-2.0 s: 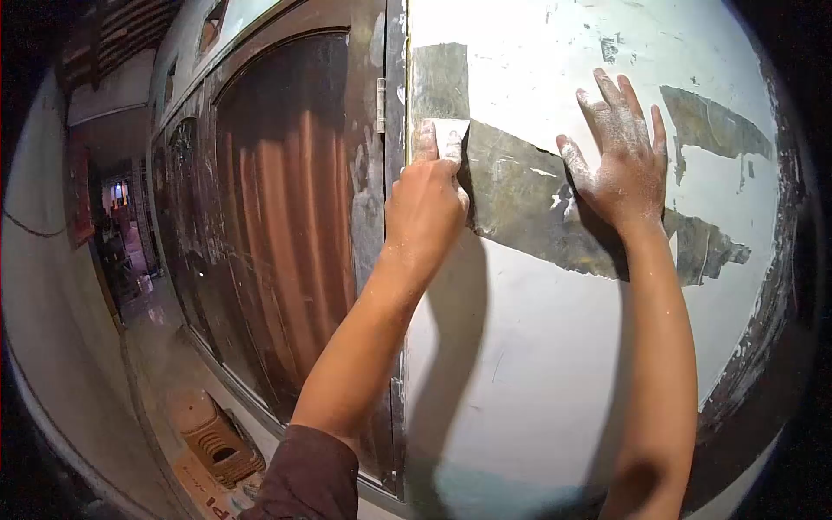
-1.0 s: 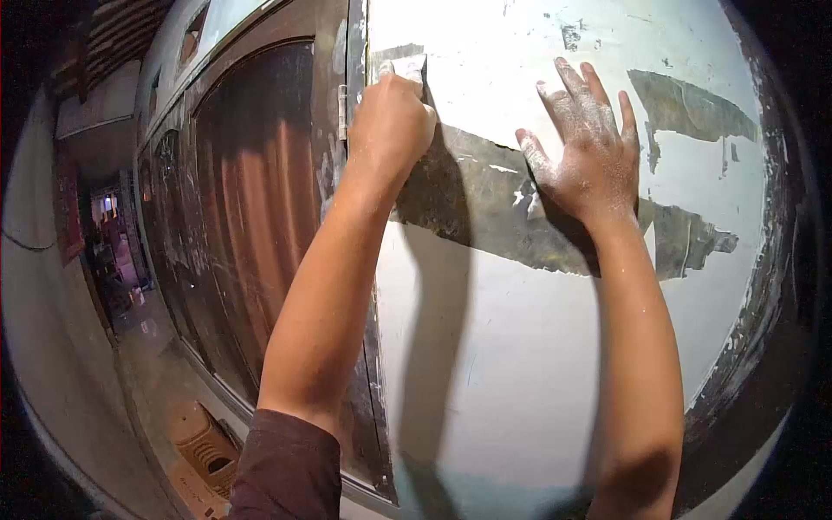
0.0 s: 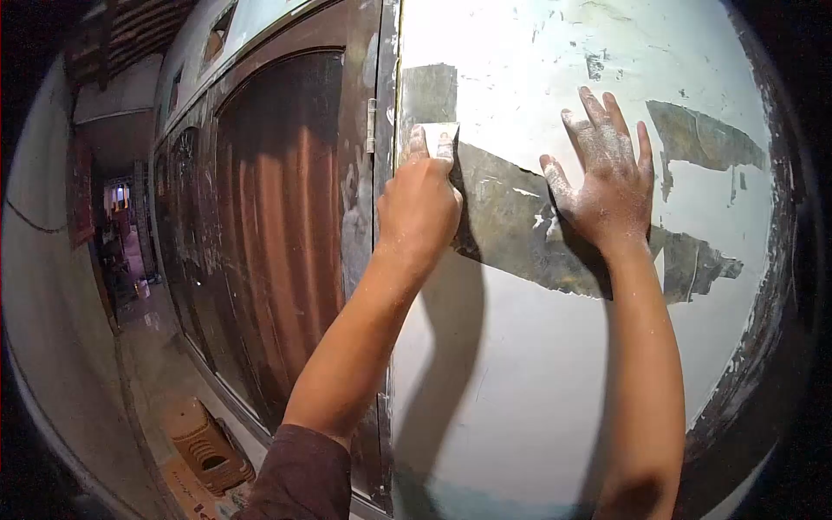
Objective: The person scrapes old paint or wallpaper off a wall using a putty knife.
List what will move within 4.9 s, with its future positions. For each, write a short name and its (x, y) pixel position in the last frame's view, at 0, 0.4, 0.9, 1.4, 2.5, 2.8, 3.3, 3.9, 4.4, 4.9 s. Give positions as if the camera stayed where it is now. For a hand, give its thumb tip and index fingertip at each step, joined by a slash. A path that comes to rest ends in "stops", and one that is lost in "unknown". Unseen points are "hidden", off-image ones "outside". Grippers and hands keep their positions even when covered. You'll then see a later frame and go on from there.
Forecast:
putty knife with yellow handle: (435, 143) (439, 107) (434, 107) (459, 215) (690, 259) (677, 257) (679, 252) (677, 242) (678, 235) (679, 231)
left hand: (435, 182)/(441, 177) (441, 142)/(446, 142) (435, 144)/(436, 144) (444, 210)/(449, 189) (483, 231)/(464, 182) (511, 221)/(476, 168) (564, 227)/(521, 167) (559, 223)/(524, 166) stops

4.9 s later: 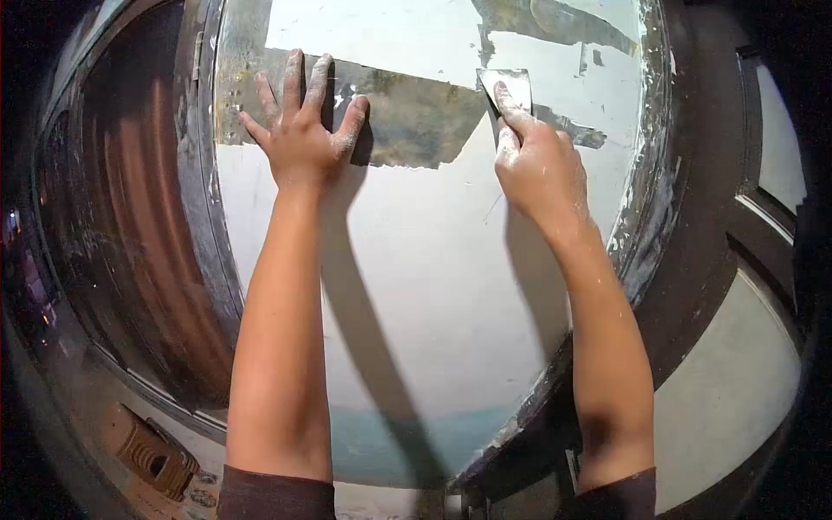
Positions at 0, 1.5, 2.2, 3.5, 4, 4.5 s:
putty knife with yellow handle: (510, 96) (511, 61) (507, 35) (492, 5) (508, 45) (505, 40)
left hand: (364, 102)/(327, 59) (364, 103)/(327, 59) (345, 96)/(323, 40) stops
right hand: (511, 138)/(501, 114) (508, 96)/(499, 72) (505, 63)/(499, 52) (484, 28)/(486, 20) (506, 69)/(504, 45) (499, 68)/(500, 60)

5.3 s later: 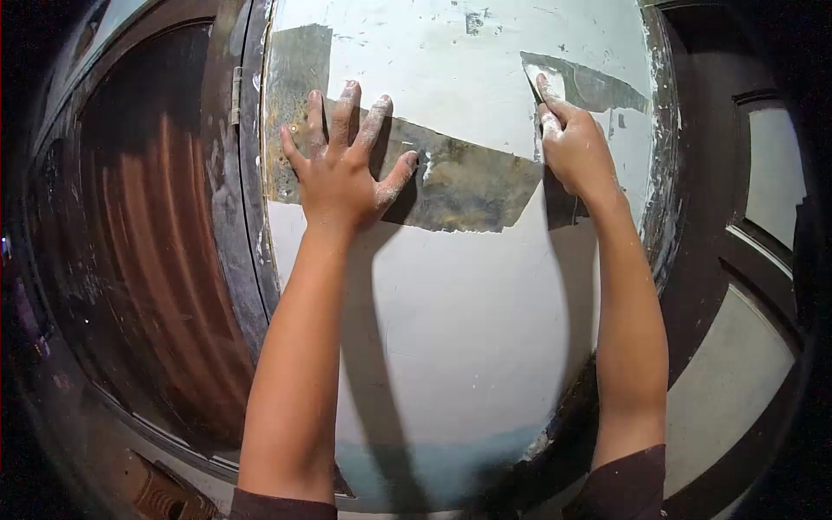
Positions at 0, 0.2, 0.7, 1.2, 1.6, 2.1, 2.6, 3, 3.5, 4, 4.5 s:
putty knife with yellow handle: (549, 88) (547, 81) (547, 87) (559, 128) (555, 117) (548, 95) (541, 76) (564, 138) (556, 122) (548, 100) (547, 92)
right hand: (545, 114)/(540, 106) (543, 109)/(536, 98) (544, 113)/(539, 99) (557, 155)/(552, 135) (553, 143)/(548, 133) (544, 121)/(538, 112) (537, 104)/(531, 94) (562, 164)/(555, 135) (555, 149)/(553, 139) (543, 125)/(539, 119) (545, 114)/(537, 94)

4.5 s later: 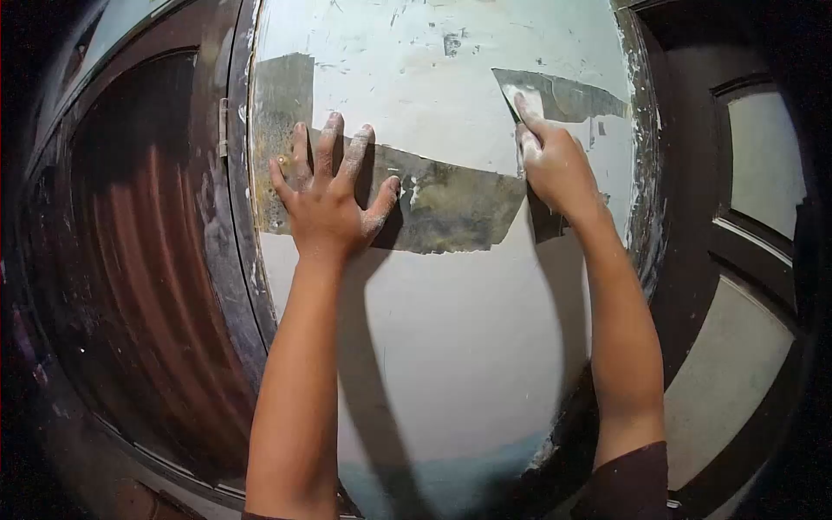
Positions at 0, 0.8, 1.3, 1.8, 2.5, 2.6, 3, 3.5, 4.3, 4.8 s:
putty knife with yellow handle: (526, 108) (537, 147) (529, 122) (516, 93) (540, 172) (537, 166) (534, 155) (531, 143) (527, 130) (524, 118)
right hand: (526, 131)/(516, 111) (534, 174)/(526, 160) (527, 147)/(521, 140) (513, 120)/(506, 114) (536, 205)/(531, 198) (534, 196)/(529, 187) (532, 190)/(526, 178) (530, 176)/(522, 163) (525, 160)/(519, 154) (520, 142)/(516, 131)

